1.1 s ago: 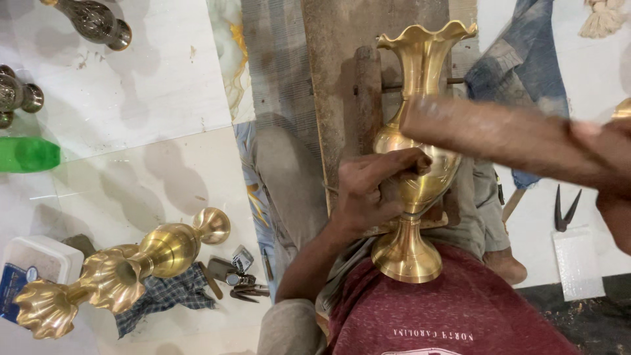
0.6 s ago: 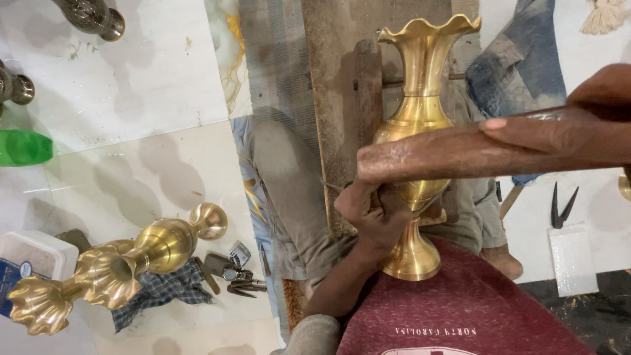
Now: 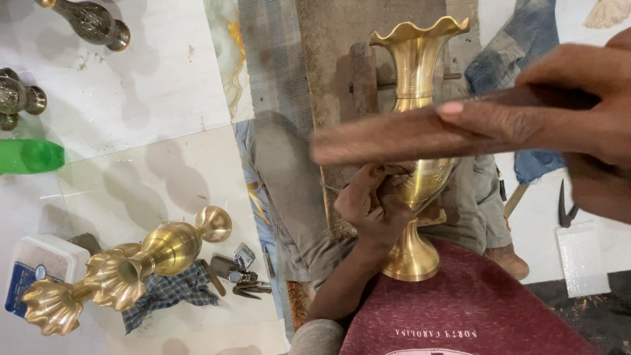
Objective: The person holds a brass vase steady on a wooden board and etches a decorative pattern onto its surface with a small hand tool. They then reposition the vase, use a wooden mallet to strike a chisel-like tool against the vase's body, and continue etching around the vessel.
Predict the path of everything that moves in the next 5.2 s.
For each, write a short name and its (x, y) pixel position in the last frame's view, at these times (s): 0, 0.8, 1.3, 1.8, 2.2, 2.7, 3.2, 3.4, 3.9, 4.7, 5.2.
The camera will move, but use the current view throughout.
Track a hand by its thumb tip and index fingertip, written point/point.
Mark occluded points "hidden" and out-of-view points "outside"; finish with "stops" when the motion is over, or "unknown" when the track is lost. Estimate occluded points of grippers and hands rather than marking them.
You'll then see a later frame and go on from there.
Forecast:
wooden mallet stick: (454, 128) (505, 166) (519, 237) (508, 242) (521, 173) (496, 145) (440, 162) (421, 190) (423, 197) (491, 209) (500, 177)
small engraving chisel: (392, 171) (437, 189) (467, 202) (451, 207) (408, 173) (410, 174) hidden hidden hidden hidden (418, 137)
left hand: (384, 180)/(386, 163) (401, 186)/(416, 162) (449, 197)/(467, 192) (439, 194)/(459, 205) (402, 178)/(409, 161) (393, 168)/(409, 166) (387, 190)/(384, 181) (395, 193)/(389, 182) (413, 197)/(405, 185) (424, 194)/(404, 183) (422, 161)/(430, 109)
right hand: (516, 144)/(462, 124) (543, 197)/(538, 177) (520, 247)/(531, 240) (489, 254)/(494, 248) (491, 210)/(514, 180) (539, 179)/(507, 136) (517, 170)/(439, 159) (511, 188)/(427, 173) (501, 219)/(426, 182) (525, 224)/(479, 192) (475, 212)/(488, 180)

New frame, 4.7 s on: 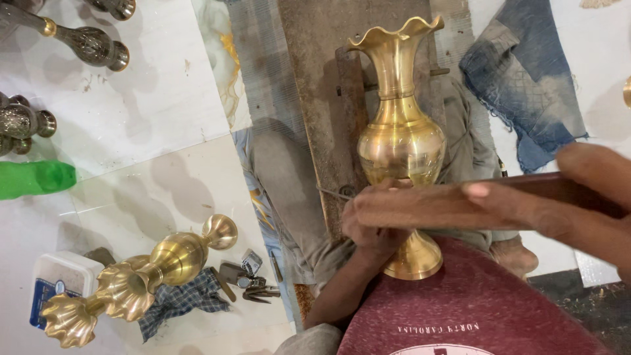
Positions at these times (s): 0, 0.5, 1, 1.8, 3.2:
wooden mallet stick: (483, 204) (496, 169) (513, 182) (555, 182) (512, 155)
small engraving chisel: hidden (402, 138) (438, 171) (415, 154) hidden
left hand: (418, 193)/(396, 182) (409, 161)/(410, 110) (398, 153)/(453, 164) (405, 162)/(424, 144) (407, 165)/(429, 142)
right hand: (518, 218)/(469, 188) (474, 207)/(485, 173) (494, 235)/(520, 183) (567, 237)/(590, 188) (554, 194)/(542, 139)

